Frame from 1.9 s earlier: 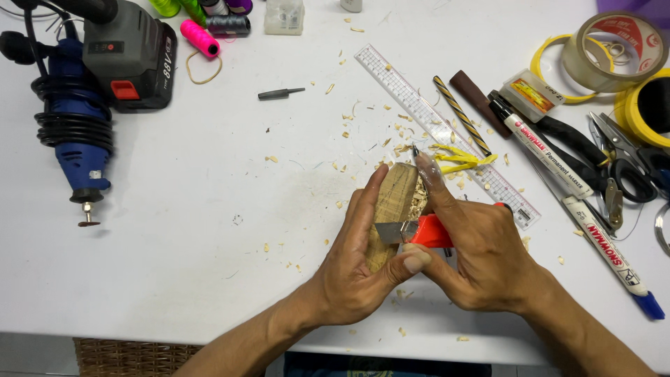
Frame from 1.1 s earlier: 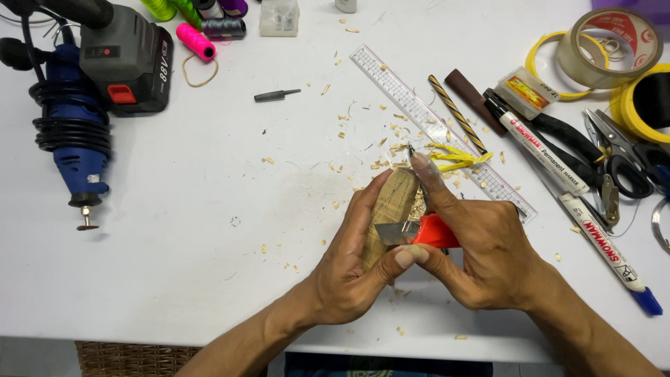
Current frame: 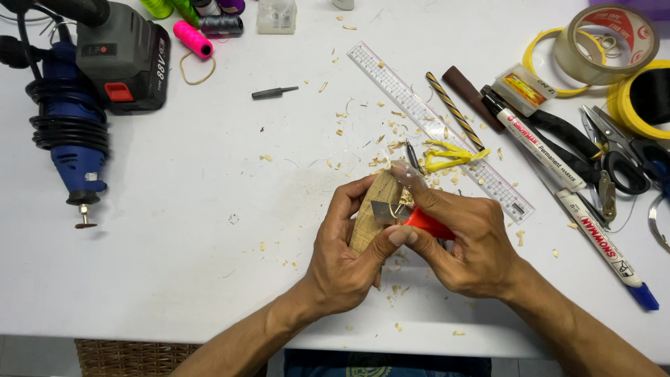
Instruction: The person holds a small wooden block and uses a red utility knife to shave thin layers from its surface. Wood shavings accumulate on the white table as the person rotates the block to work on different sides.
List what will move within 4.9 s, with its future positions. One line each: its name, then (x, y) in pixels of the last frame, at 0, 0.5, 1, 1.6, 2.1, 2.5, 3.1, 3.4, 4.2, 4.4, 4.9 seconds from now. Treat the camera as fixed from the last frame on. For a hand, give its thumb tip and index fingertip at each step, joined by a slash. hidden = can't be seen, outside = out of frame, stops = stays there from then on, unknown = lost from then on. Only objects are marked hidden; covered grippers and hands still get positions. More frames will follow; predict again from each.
red utility knife: (426, 222) (429, 213) (437, 213) (432, 222) (427, 221) (431, 218) (428, 221) (427, 219) (431, 223) stops
left hand: (401, 232)/(381, 183) (406, 222)/(386, 178) (388, 220)/(394, 173) (401, 233)/(396, 171) (396, 224)/(387, 179) (399, 230)/(394, 175) (397, 230)/(378, 177) (399, 227)/(382, 178) (407, 241)/(384, 171) (407, 238)/(386, 176) (406, 236)/(384, 178)
right hand: (398, 235)/(403, 169) (406, 220)/(408, 153) (416, 222)/(426, 147) (404, 236)/(415, 156) (398, 228)/(406, 166) (402, 231)/(420, 152) (398, 228)/(402, 168) (404, 222)/(401, 172) (404, 238)/(409, 164) stops

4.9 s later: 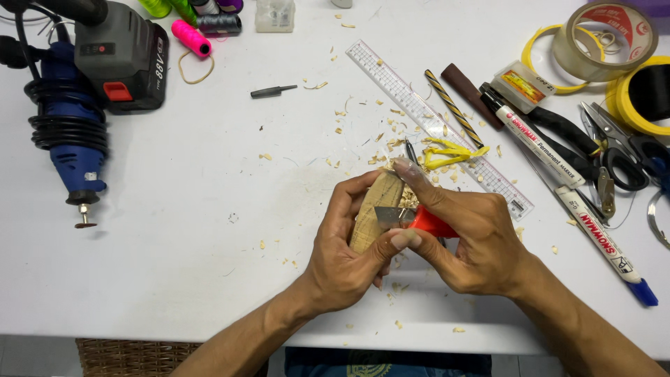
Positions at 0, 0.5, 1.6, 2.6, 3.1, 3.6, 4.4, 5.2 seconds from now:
left hand: (404, 233)/(382, 175) (400, 232)/(387, 179) (397, 228)/(391, 174) (397, 232)/(393, 188) (404, 238)/(400, 179) (402, 234)/(398, 183) (403, 237)/(398, 190) (399, 233)/(394, 191)
right hand: (401, 239)/(406, 165) (397, 238)/(398, 173) (410, 229)/(404, 179) (413, 235)/(417, 205) (411, 240)/(415, 198) (412, 238)/(411, 194) (414, 234)/(413, 199) (413, 237)/(408, 203)

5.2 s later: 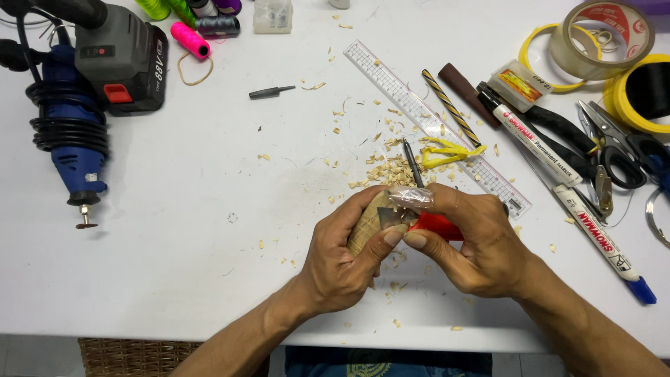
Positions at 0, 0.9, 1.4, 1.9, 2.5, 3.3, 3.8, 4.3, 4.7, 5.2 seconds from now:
red utility knife: (433, 225) (451, 202) (432, 219) (435, 228) (442, 220) (437, 223) (438, 226) (439, 216) (440, 222) (435, 221)
left hand: (395, 232)/(391, 190) (407, 244)/(397, 186) (392, 238)/(394, 175) (396, 235)/(393, 196) (398, 229)/(401, 198) (397, 232)/(399, 190) (397, 225)/(401, 208) (393, 224)/(399, 181) (392, 235)/(404, 190) (394, 238)/(394, 175)
right hand: (410, 235)/(404, 202) (438, 210)/(421, 164) (409, 230)/(402, 186) (409, 238)/(401, 199) (417, 226)/(407, 197) (409, 235)/(403, 192) (409, 229)/(402, 212) (418, 224)/(410, 186) (414, 227)/(402, 203) (413, 235)/(410, 171)

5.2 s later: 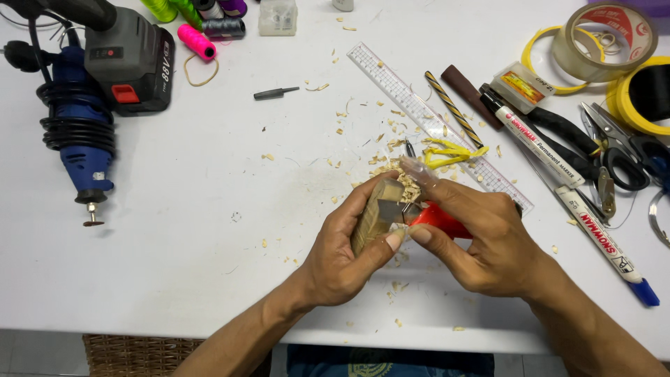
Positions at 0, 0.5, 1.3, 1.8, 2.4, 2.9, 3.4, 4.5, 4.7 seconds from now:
red utility knife: (437, 220) (434, 227) (441, 220) (437, 223) (439, 224) (438, 227) (459, 200) (437, 230) (452, 216)
left hand: (396, 236)/(396, 175) (394, 230)/(393, 184) (397, 236)/(396, 182) (396, 236)/(389, 169) (398, 233)/(391, 174) (396, 228)/(394, 194) (396, 215)/(371, 169) (399, 238)/(389, 198) (409, 235)/(382, 182)
right hand: (415, 234)/(412, 170) (411, 232)/(398, 188) (421, 233)/(420, 189) (412, 235)/(407, 197) (414, 238)/(410, 199) (413, 233)/(405, 214) (443, 207)/(435, 150) (418, 239)/(402, 207) (434, 221)/(425, 159)

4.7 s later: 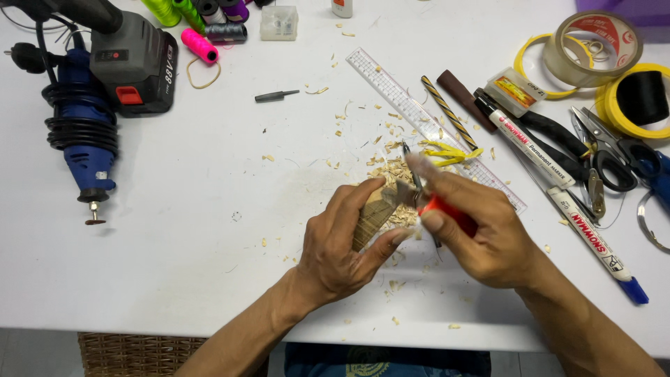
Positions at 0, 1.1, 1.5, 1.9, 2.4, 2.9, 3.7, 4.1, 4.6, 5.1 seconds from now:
small wooden block: (375, 216) (396, 238) (385, 224) (375, 211) (384, 216) (385, 215) (375, 214) (378, 221) (369, 215) (371, 213)
red utility knife: (446, 214) (480, 197) (482, 185) (450, 199) (431, 218) (430, 225) (423, 229) (424, 224) (420, 228) (428, 217)
left hand: (405, 232)/(379, 180) (388, 226)/(405, 190) (371, 187)/(410, 220) (383, 201)/(397, 186) (389, 222)/(396, 165) (389, 232)/(393, 172) (384, 222)/(388, 186) (382, 217)/(395, 177) (376, 216)/(387, 184) (373, 209)/(391, 179)
right hand: (429, 218)/(420, 159) (434, 206)/(429, 149) (454, 179)/(439, 144) (430, 200)/(417, 150) (408, 227)/(414, 171) (408, 236)/(411, 169) (399, 230)/(403, 171) (400, 224)/(402, 166) (394, 228)/(392, 173) (402, 215)/(394, 163)

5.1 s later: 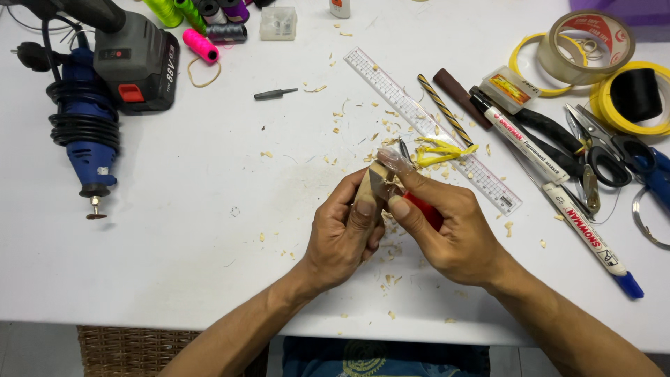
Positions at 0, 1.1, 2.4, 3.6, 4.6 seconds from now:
red utility knife: (422, 208) (428, 199) (422, 219) (443, 198) (427, 218)
left hand: (368, 200)/(386, 173) (368, 193)/(390, 204) (382, 216)/(383, 171) (359, 177)/(396, 196) (387, 224)/(395, 167)
right hand: (396, 206)/(389, 156) (409, 194)/(390, 154) (396, 221)/(395, 165) (440, 174)/(414, 133) (402, 229)/(403, 158)

